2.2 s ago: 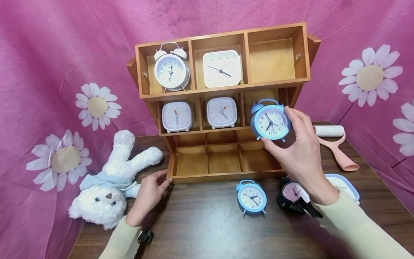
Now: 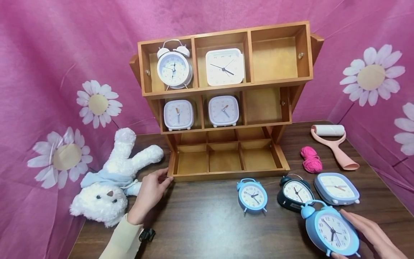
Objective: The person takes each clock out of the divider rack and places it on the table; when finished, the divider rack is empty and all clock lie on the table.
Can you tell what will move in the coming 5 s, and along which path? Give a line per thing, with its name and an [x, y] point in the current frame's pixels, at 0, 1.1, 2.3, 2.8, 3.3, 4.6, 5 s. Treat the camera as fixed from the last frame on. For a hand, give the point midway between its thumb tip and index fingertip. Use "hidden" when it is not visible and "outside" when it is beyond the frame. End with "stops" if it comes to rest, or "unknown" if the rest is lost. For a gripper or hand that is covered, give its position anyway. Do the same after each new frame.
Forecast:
large blue twin-bell alarm clock: [332, 230] hidden [309, 240] stops

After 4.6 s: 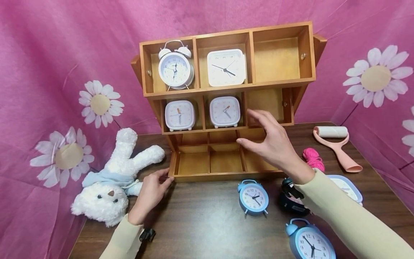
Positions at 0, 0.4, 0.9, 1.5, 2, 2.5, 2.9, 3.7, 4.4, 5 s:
lavender rounded square clock: [225, 112] [225, 112] [225, 111] [225, 111] [224, 111] [222, 111] [222, 110] [227, 123] [242, 162] [257, 198]
right hand: [248, 125] [238, 114] [231, 109] [224, 109] [223, 108] [222, 106] [222, 106] [227, 121] [242, 161] [254, 198]

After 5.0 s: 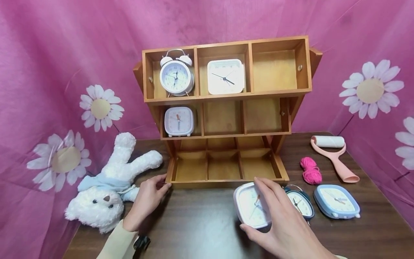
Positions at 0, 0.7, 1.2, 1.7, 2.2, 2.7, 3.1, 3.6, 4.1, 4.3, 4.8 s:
lavender rounded square clock: [254, 205] [261, 244] [261, 250] stops
right hand: [251, 205] [256, 246] [257, 255] [259, 254] [254, 241] [248, 223] [239, 194] [217, 164] [197, 134] [193, 128] [187, 120]

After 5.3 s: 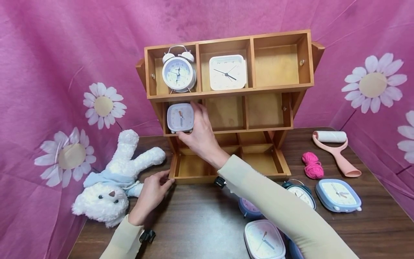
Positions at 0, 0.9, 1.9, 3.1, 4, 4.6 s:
lavender rounded square clock: [181, 117] [181, 117] [180, 115] [183, 128] [203, 163] [212, 188]
right hand: [188, 117] [187, 114] [185, 114] [188, 129] [209, 165] [218, 191]

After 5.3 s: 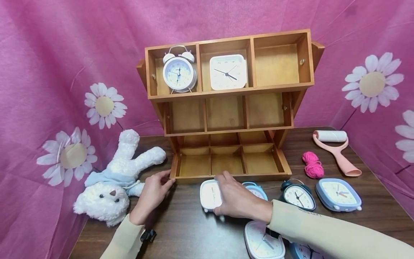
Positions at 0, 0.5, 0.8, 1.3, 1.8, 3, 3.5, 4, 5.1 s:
right hand: [219, 197] [219, 200] [219, 197] [216, 176] [222, 141] [234, 66] [229, 62] [225, 63] [226, 56]

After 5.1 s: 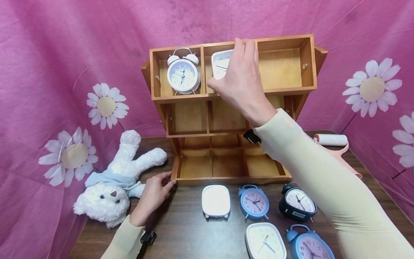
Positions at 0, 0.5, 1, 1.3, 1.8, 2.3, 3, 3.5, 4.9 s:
white square clock: [229, 68] [224, 67] [203, 108] [191, 142] [181, 179] [179, 196] [182, 205] stops
right hand: [230, 59] [224, 57] [200, 100] [189, 135] [179, 176] [178, 194] [179, 206] [180, 206] [170, 156]

